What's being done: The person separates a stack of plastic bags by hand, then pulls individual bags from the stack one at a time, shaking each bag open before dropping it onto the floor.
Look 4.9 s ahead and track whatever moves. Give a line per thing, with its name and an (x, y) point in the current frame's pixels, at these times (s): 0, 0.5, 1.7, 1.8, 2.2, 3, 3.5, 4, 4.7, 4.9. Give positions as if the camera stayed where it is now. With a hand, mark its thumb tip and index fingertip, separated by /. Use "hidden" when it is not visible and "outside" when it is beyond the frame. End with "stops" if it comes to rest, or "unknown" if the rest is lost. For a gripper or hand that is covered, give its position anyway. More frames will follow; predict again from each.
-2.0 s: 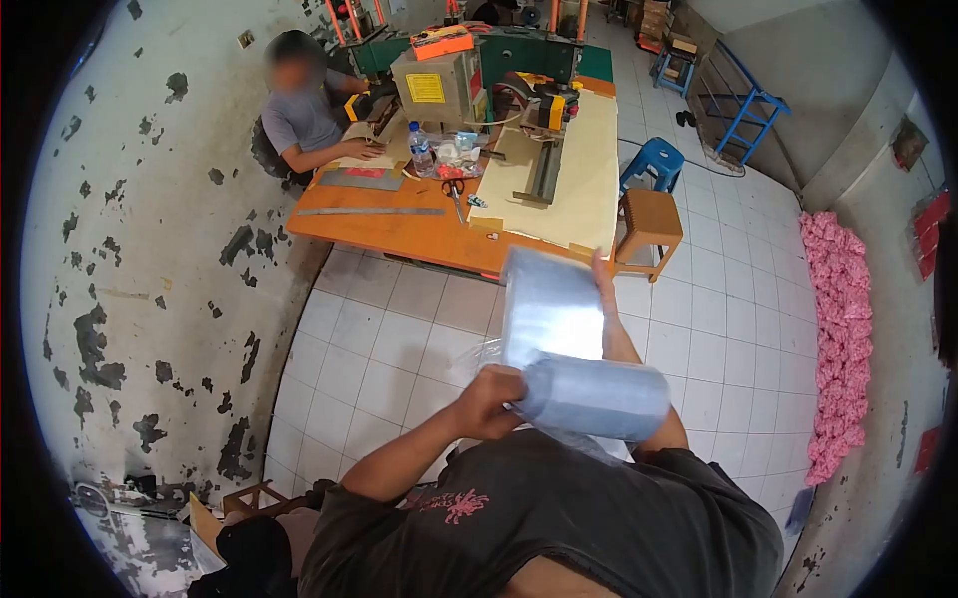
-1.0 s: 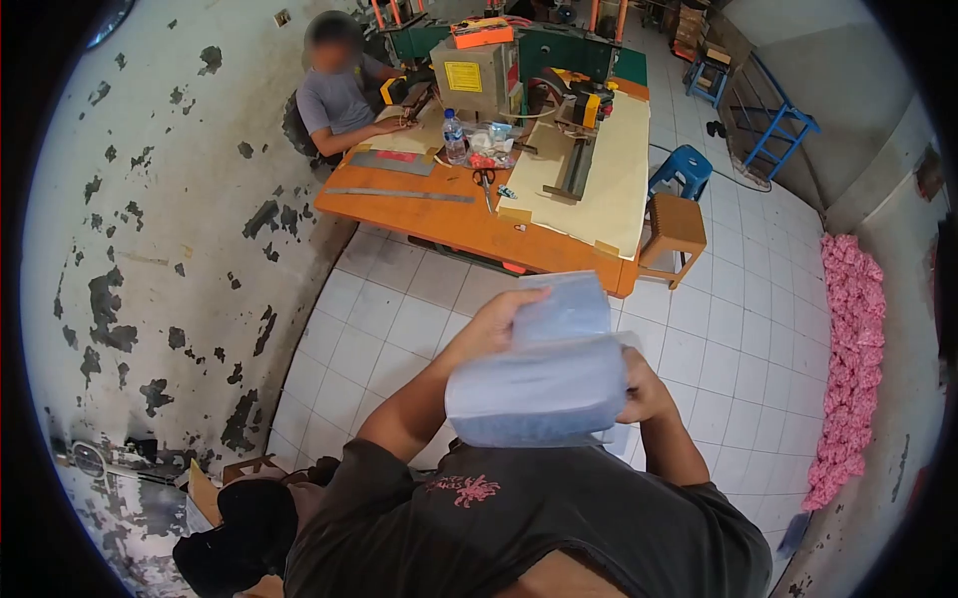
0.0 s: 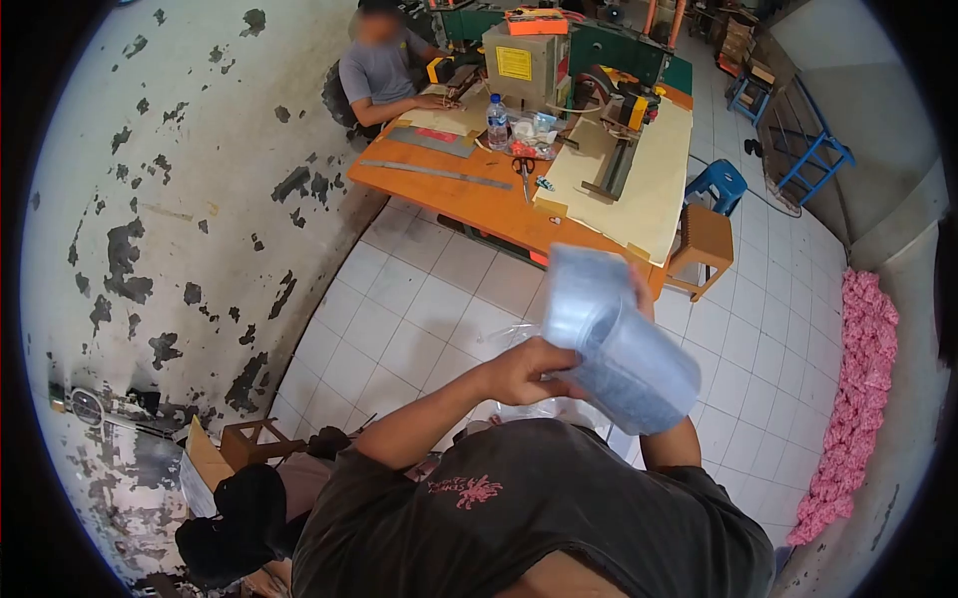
stack of clear bluish plastic bags: (614, 341) (631, 222) (682, 271) (662, 332) (591, 317) (569, 352) (637, 239) (606, 351) (603, 364) (590, 380)
left hand: (569, 389)/(584, 375) (538, 370)/(539, 339) (620, 320)/(625, 276) (612, 369)/(624, 336) (562, 408)/(599, 380) (522, 239)/(547, 246) (578, 252)/(589, 217) (573, 356)/(576, 338) (569, 396)/(603, 368) (583, 430)/(625, 407)
right hand: (632, 269)/(599, 263) (664, 232)/(662, 198) (684, 313)/(664, 294) (650, 307)/(637, 290) (615, 255)/(605, 242) (612, 418)/(606, 390) (691, 303)/(667, 284) (594, 339)/(572, 338) (637, 284)/(593, 286) (584, 311)/(565, 317)

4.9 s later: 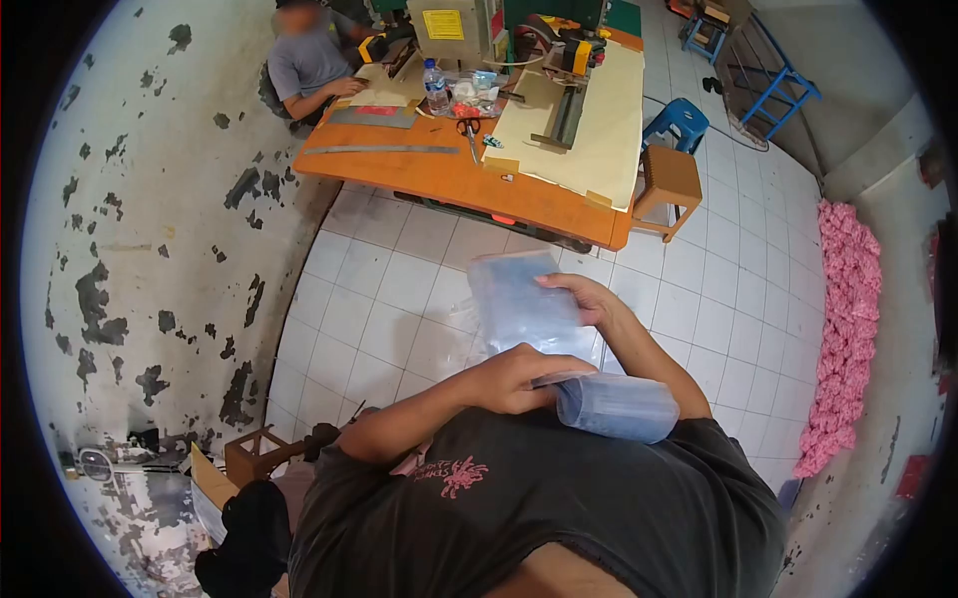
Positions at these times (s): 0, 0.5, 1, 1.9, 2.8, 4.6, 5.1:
stack of clear bluish plastic bags: (557, 344) (534, 237) (560, 160) (517, 274) (538, 277) (547, 295) (567, 217)
left hand: (553, 400)/(595, 371) (527, 354)/(575, 344) (431, 244)/(465, 231) (513, 176)/(523, 173) (519, 357)/(537, 340) (533, 373)/(550, 357) (422, 219)/(488, 222)
right hand: (542, 270)/(524, 279) (559, 147)/(549, 139) (584, 250)/(584, 229) (537, 375)/(526, 356) (553, 202)/(537, 200) (563, 219)/(547, 218) (581, 279)/(583, 232)

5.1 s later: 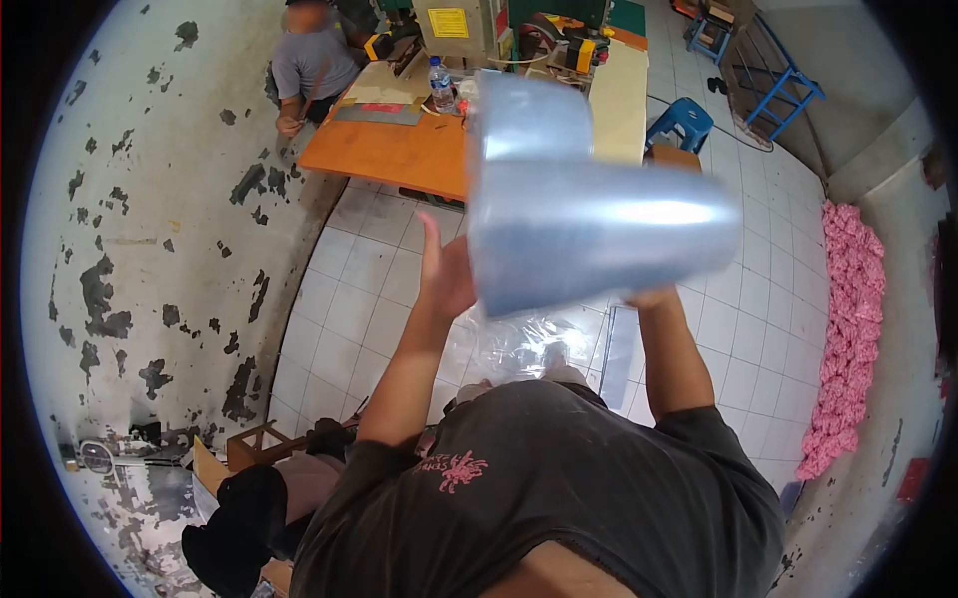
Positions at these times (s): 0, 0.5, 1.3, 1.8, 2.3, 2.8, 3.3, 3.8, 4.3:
stack of clear bluish plastic bags: (569, 209) (525, 290) (570, 304) (570, 188) (584, 311) (544, 314) (538, 154) (586, 320) (583, 178)
left hand: (426, 211)/(490, 215) (508, 190)/(518, 185) (544, 372)/(560, 357) (522, 322)/(543, 315) (437, 249)/(500, 252) (499, 215)/(518, 216) (532, 174)/(517, 141) (549, 354)/(569, 313) (519, 346)/(548, 322)
right hand: (582, 271)/(584, 224) (567, 370)/(553, 341) (575, 224)/(549, 226) (599, 136)/(598, 116) (642, 292)/(629, 269) (608, 389)/(589, 367) (723, 288)/(672, 291) (602, 223)/(569, 228) (603, 167)/(603, 142)

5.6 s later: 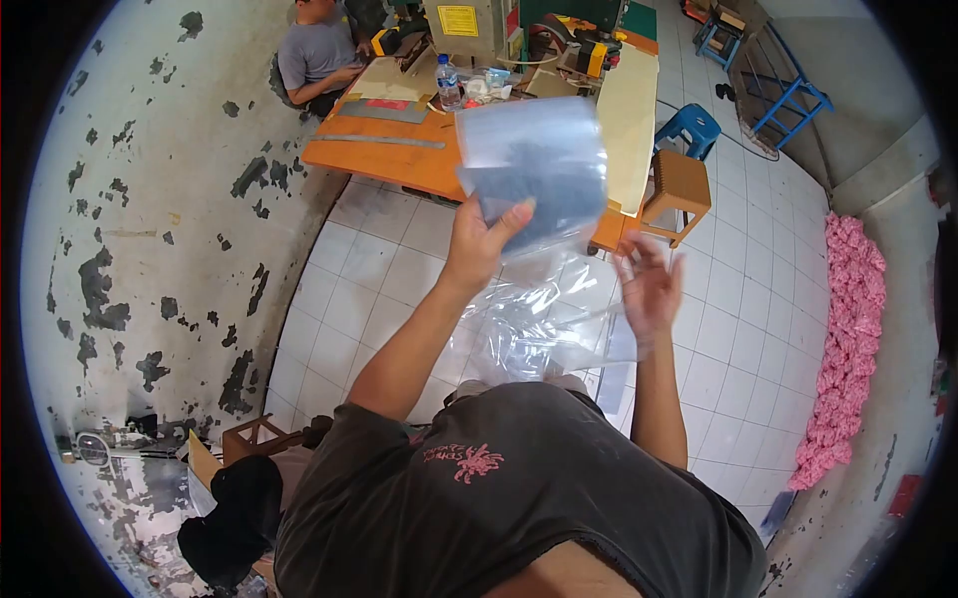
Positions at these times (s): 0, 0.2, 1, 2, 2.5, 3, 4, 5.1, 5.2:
stack of clear bluish plastic bags: (536, 172) (581, 237) (620, 164) (534, 179) (589, 333) (604, 166) (549, 179) (556, 315) (525, 334)
left hand: (528, 201)/(527, 182) (548, 298)/(553, 282) (438, 291)/(461, 272) (527, 206)/(522, 180) (545, 382)/(563, 365) (450, 297)/(472, 279) (535, 233)/(537, 213) (476, 219)/(533, 237) (513, 238)/(542, 250)
right hand: (680, 257)/(639, 249) (618, 248)/(583, 248) (636, 224)/(636, 181) (659, 271)/(634, 252) (588, 241)/(556, 250) (616, 225)/(615, 180) (690, 258)/(643, 245) (582, 355)/(588, 326) (578, 384)/(581, 359)

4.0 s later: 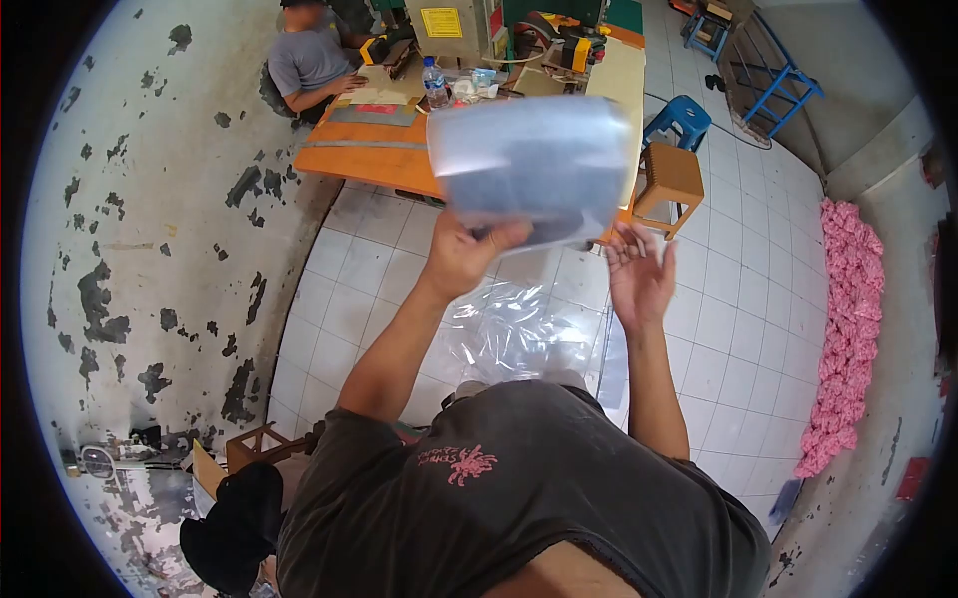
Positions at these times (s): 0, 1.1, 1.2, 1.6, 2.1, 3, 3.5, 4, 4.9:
stack of clear bluish plastic bags: (530, 172) (545, 306) (515, 328) (515, 268) (584, 294) (518, 346) (513, 307) (504, 187) (526, 296)
left hand: (518, 225)/(520, 206) (461, 216)/(519, 231) (499, 232)/(530, 243) (503, 199)/(501, 185) (529, 342)/(546, 330) (414, 216)/(478, 217) (495, 204)/(508, 203) (484, 265)/(483, 225) (407, 247)/(466, 246)
right hand: (679, 246)/(631, 234) (572, 345)/(577, 316) (569, 375)/(571, 350) (601, 340)/(594, 307) (588, 258)/(561, 255) (559, 358)/(534, 344) (552, 403)/(536, 378) (621, 231)/(569, 238) (568, 324)/(555, 290)

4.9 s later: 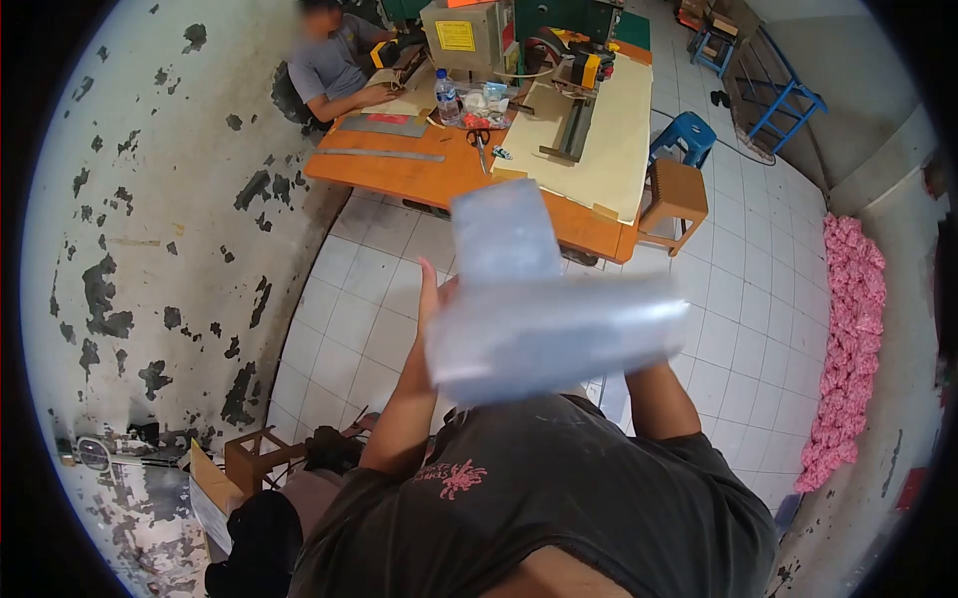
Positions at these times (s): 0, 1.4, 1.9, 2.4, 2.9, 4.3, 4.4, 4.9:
stack of clear bluish plastic bags: (536, 306) (548, 335) (543, 175) (490, 346) (520, 278) (533, 343) (534, 339) (626, 187)
left hand: (420, 256)/(477, 257) (507, 369)/(512, 357) (439, 317)/(461, 323) (484, 263)/(519, 276) (488, 217)/(486, 201) (439, 270)/(489, 267) (470, 291)/(497, 277) (495, 304)/(516, 323)
right hand: (576, 335)/(565, 301) (561, 270)/(531, 279) (562, 206)/(558, 189) (551, 376)/(540, 367) (596, 351)/(592, 335) (574, 353)/(562, 339) (566, 343)/(560, 329) (619, 211)/(622, 196)

